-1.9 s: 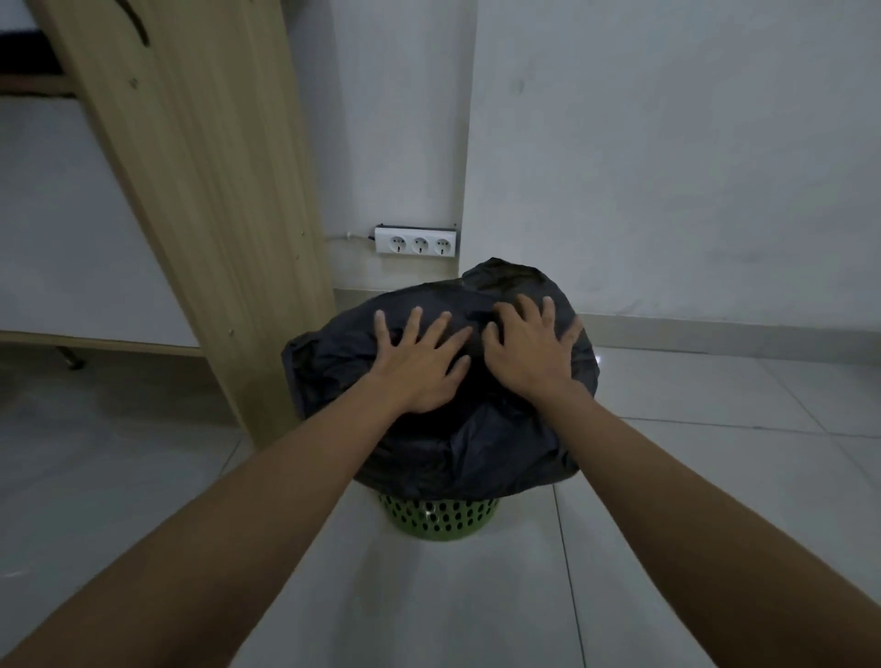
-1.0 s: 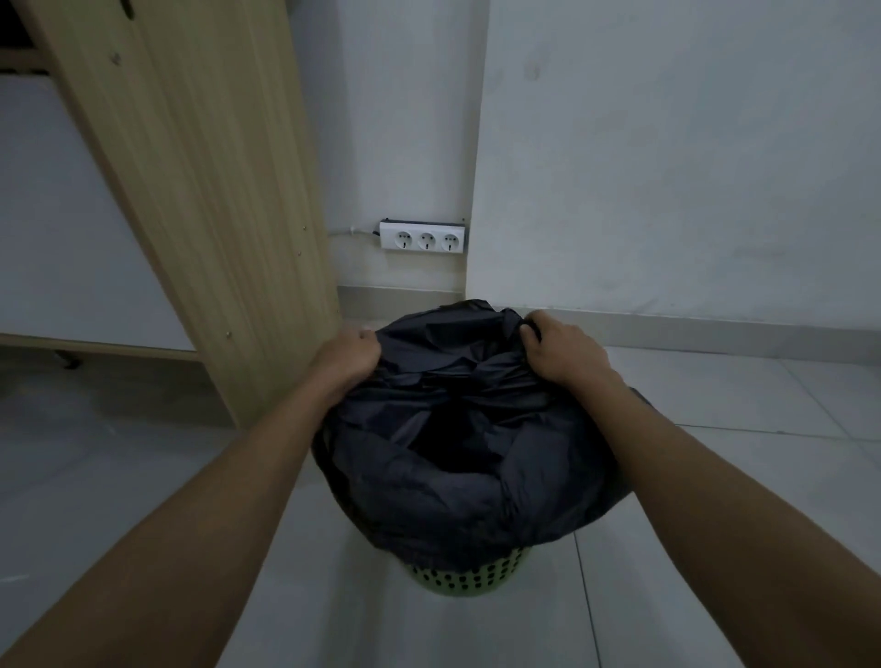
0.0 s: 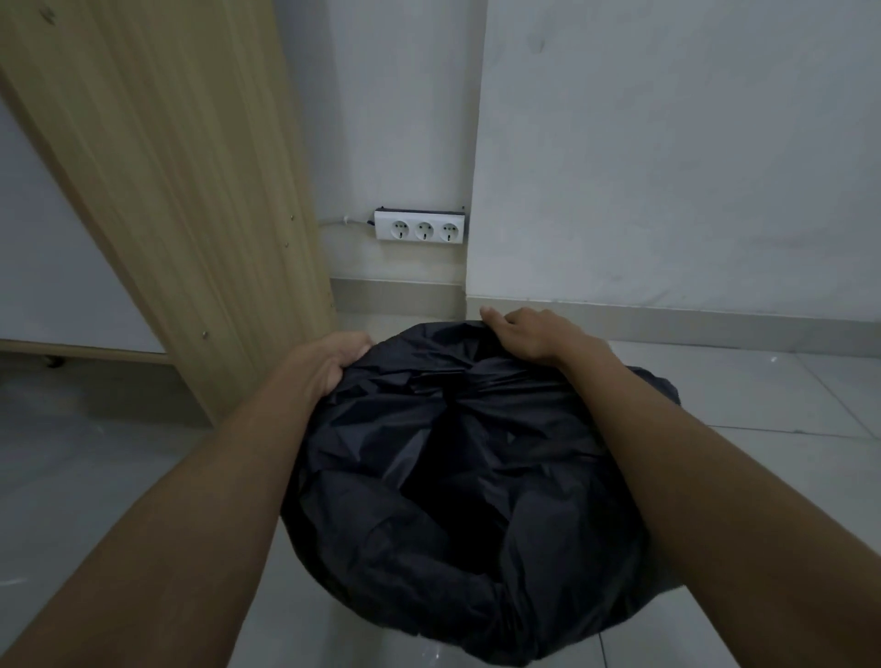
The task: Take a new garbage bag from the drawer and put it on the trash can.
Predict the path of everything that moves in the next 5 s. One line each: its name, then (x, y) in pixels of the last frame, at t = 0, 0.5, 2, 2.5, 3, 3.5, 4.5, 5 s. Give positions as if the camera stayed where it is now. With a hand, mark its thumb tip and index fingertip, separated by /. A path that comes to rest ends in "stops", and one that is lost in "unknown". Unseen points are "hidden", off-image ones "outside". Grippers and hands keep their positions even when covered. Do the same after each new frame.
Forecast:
black garbage bag: (471, 489) (468, 493) (483, 445) (529, 420) (524, 431) (509, 394) (463, 412) (452, 410)
green perforated trash can: (463, 631) (462, 652) hidden hidden hidden hidden hidden hidden
left hand: (372, 362)/(380, 364) (443, 353)/(426, 327) (351, 361)/(349, 364) (391, 362)/(390, 363) (386, 357)/(385, 361) (371, 402)/(361, 398) (448, 464)/(405, 419) (445, 458)/(422, 447)
right hand: (483, 308)/(502, 327) (454, 349)/(462, 311) (497, 473)/(533, 452) (512, 446)/(541, 427) (541, 456)/(551, 398) (551, 415)/(572, 359) (596, 385)/(604, 367) (574, 365)/(580, 343)

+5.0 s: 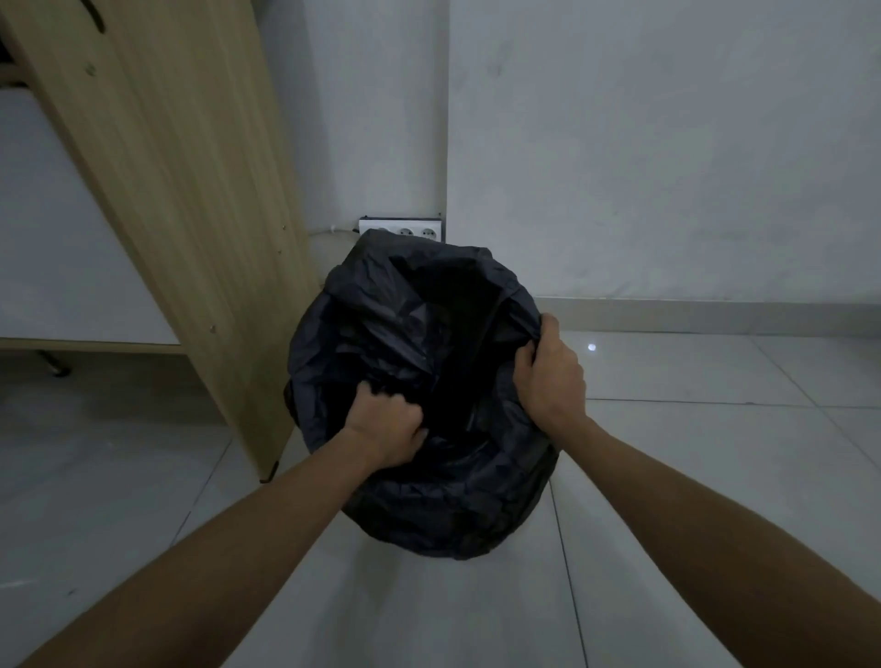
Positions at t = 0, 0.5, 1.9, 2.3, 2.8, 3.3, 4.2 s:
black garbage bag: (429, 386) (455, 407) (478, 404) (478, 402) (452, 370) (447, 359) (407, 379)
left hand: (425, 427)/(406, 421) (398, 329)/(368, 267) (381, 314)/(375, 325) (372, 322)/(370, 333) (339, 352)/(335, 363) (366, 386)/(326, 400) (385, 445)/(363, 424)
right hand: (530, 341)/(536, 323) (525, 314)/(520, 297) (464, 489)/(481, 459) (478, 487)/(495, 454) (487, 409)/(494, 372) (538, 401)/(549, 386) (517, 383)/(525, 369)

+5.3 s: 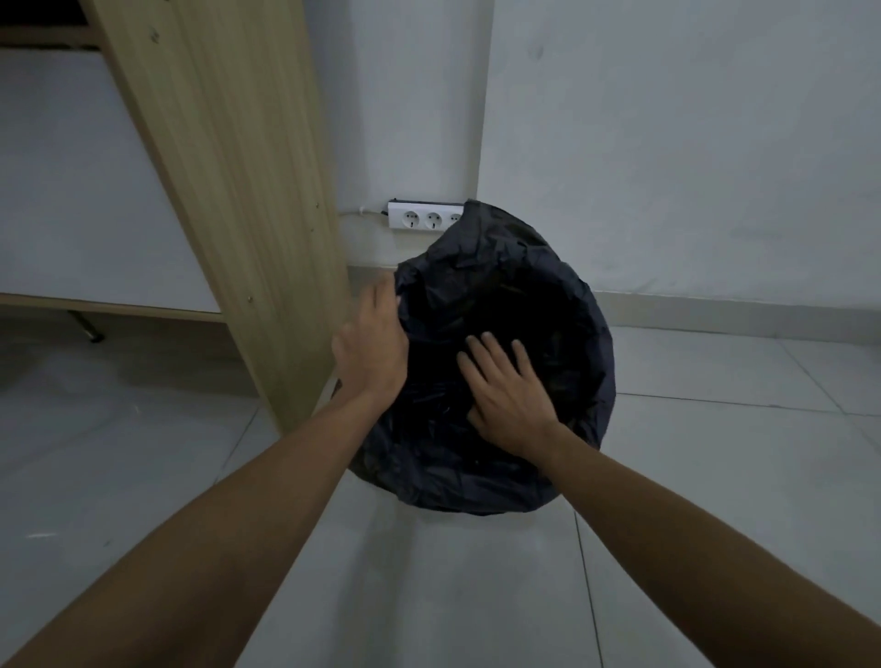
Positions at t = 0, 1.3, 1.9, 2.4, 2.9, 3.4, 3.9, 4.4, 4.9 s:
black garbage bag: (475, 331) (501, 363) (477, 396) (461, 338) (465, 327) stops
left hand: (392, 301)/(386, 284) (399, 297)/(397, 281) (385, 294)/(384, 301) (368, 290)/(341, 315) (416, 374)/(413, 359) (468, 396)/(431, 369) (440, 404)/(442, 396) (442, 414)/(414, 392) (475, 402)/(480, 404)
right hand: (477, 415)/(469, 359) (411, 383)/(410, 385) (423, 319)/(438, 362) (523, 329)/(556, 317) (520, 379)/(532, 389) (493, 392)/(493, 391) (473, 414)/(497, 398) (474, 424)/(477, 403) (454, 443)/(466, 409)

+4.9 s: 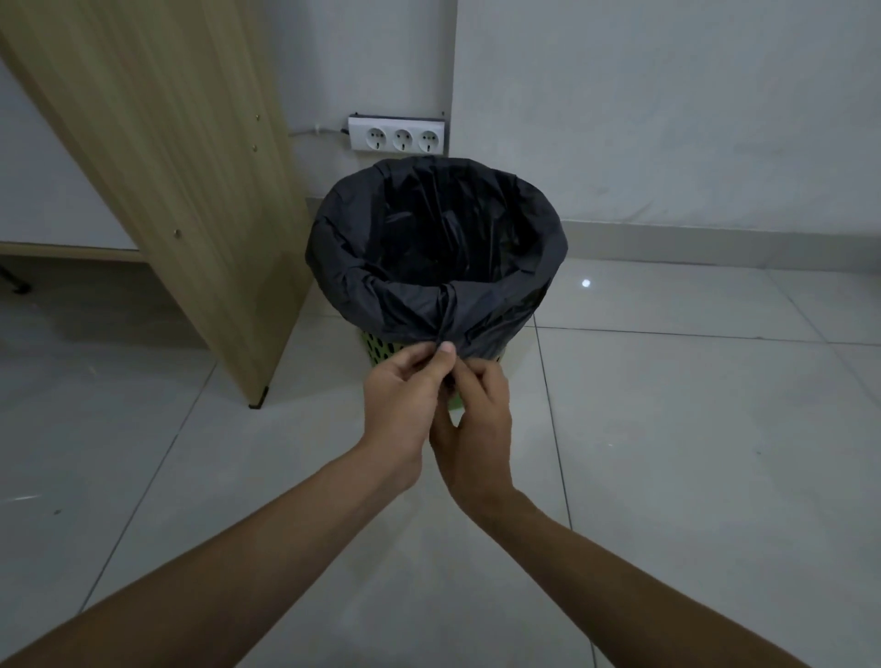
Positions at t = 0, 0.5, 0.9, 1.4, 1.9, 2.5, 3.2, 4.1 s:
left hand: (453, 346)/(458, 348) (442, 346)/(447, 340) (397, 325)/(407, 321) (408, 312)/(415, 325) (443, 313)/(437, 319) (445, 321)/(448, 312) (442, 329)/(451, 323) (438, 319)/(452, 316)
right hand: (431, 391)/(443, 354) (470, 373)/(455, 344) (460, 369)/(467, 355) (475, 328)/(462, 326) (444, 331)/(446, 329) (430, 373)/(435, 356) (446, 361)/(433, 351) (437, 360)/(436, 336)

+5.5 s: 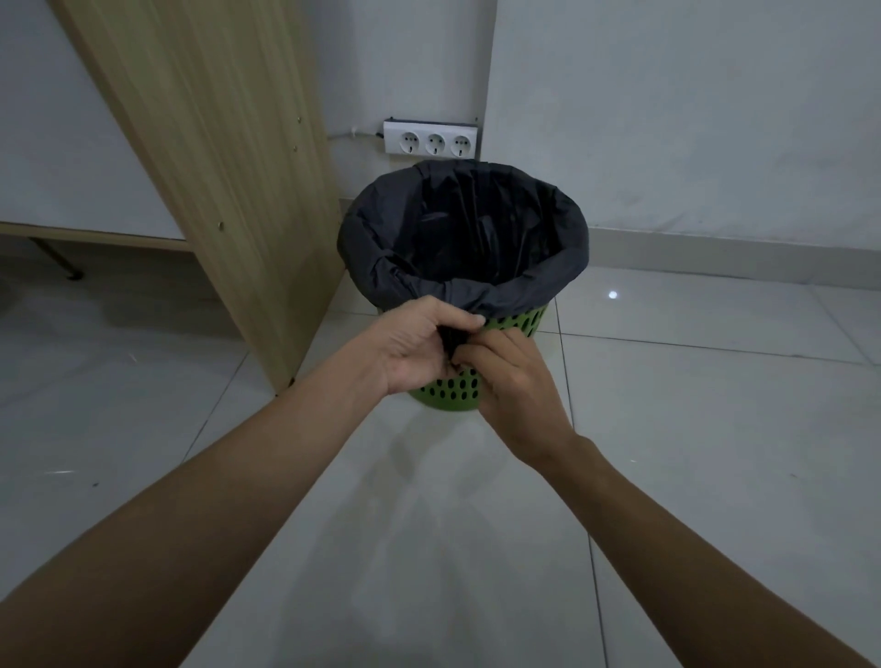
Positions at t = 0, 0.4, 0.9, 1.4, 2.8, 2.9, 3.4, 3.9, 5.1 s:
left hand: (486, 330)/(487, 314) (468, 323)/(472, 324) (465, 319)/(472, 322) (449, 337)/(468, 319) (459, 338)/(461, 328) (459, 328)/(460, 325) (456, 326)/(456, 322) (438, 310)/(411, 306) (451, 305)/(466, 283)
right hand: (485, 358)/(463, 357) (487, 355)/(461, 344) (474, 340)/(466, 330) (488, 347)/(465, 332) (487, 333)/(464, 318) (484, 334)/(464, 319) (469, 335)/(470, 320) (454, 320)/(462, 322) (464, 280)/(458, 288)

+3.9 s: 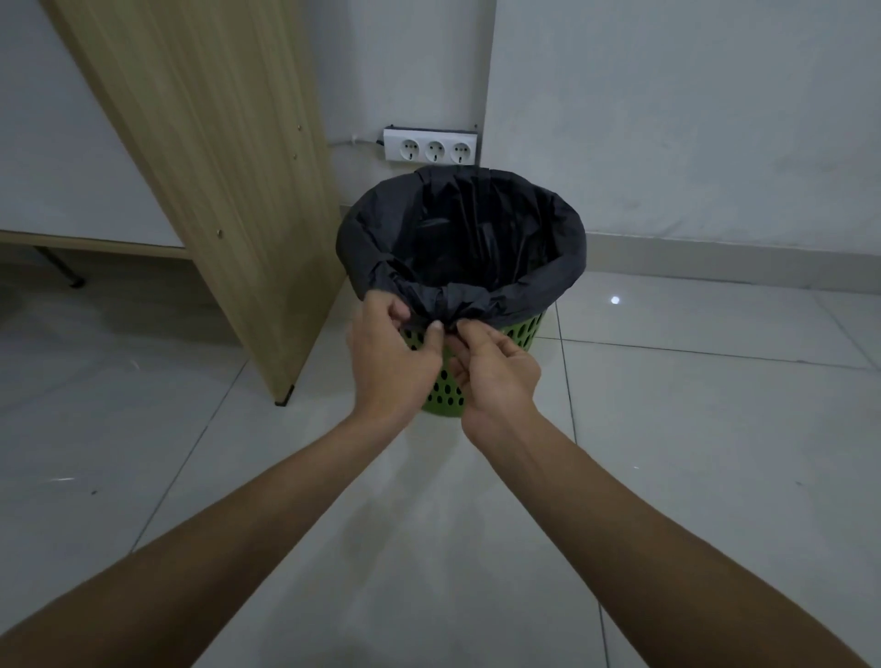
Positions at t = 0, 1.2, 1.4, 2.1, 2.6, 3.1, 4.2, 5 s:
black garbage bag: (461, 248) (461, 236) (461, 236) (458, 236) (446, 234) (438, 234) (444, 237) (426, 238)
green perforated trash can: (446, 386) (446, 380) (442, 376) (455, 367) (433, 350) (416, 347) (421, 349) (407, 350)
left hand: (436, 317)/(409, 312) (449, 312)/(464, 289) (440, 309)/(463, 287) (443, 292)/(447, 295) (390, 276)/(395, 277) (358, 266)/(367, 274) (375, 277)/(371, 279) (348, 263)/(354, 271)
right hand: (452, 327)/(460, 329) (463, 286)/(456, 294) (461, 294)/(459, 294) (470, 288)/(463, 297) (496, 269)/(474, 287) (462, 286)/(467, 287) (465, 284)/(470, 289) (451, 312)/(470, 307)

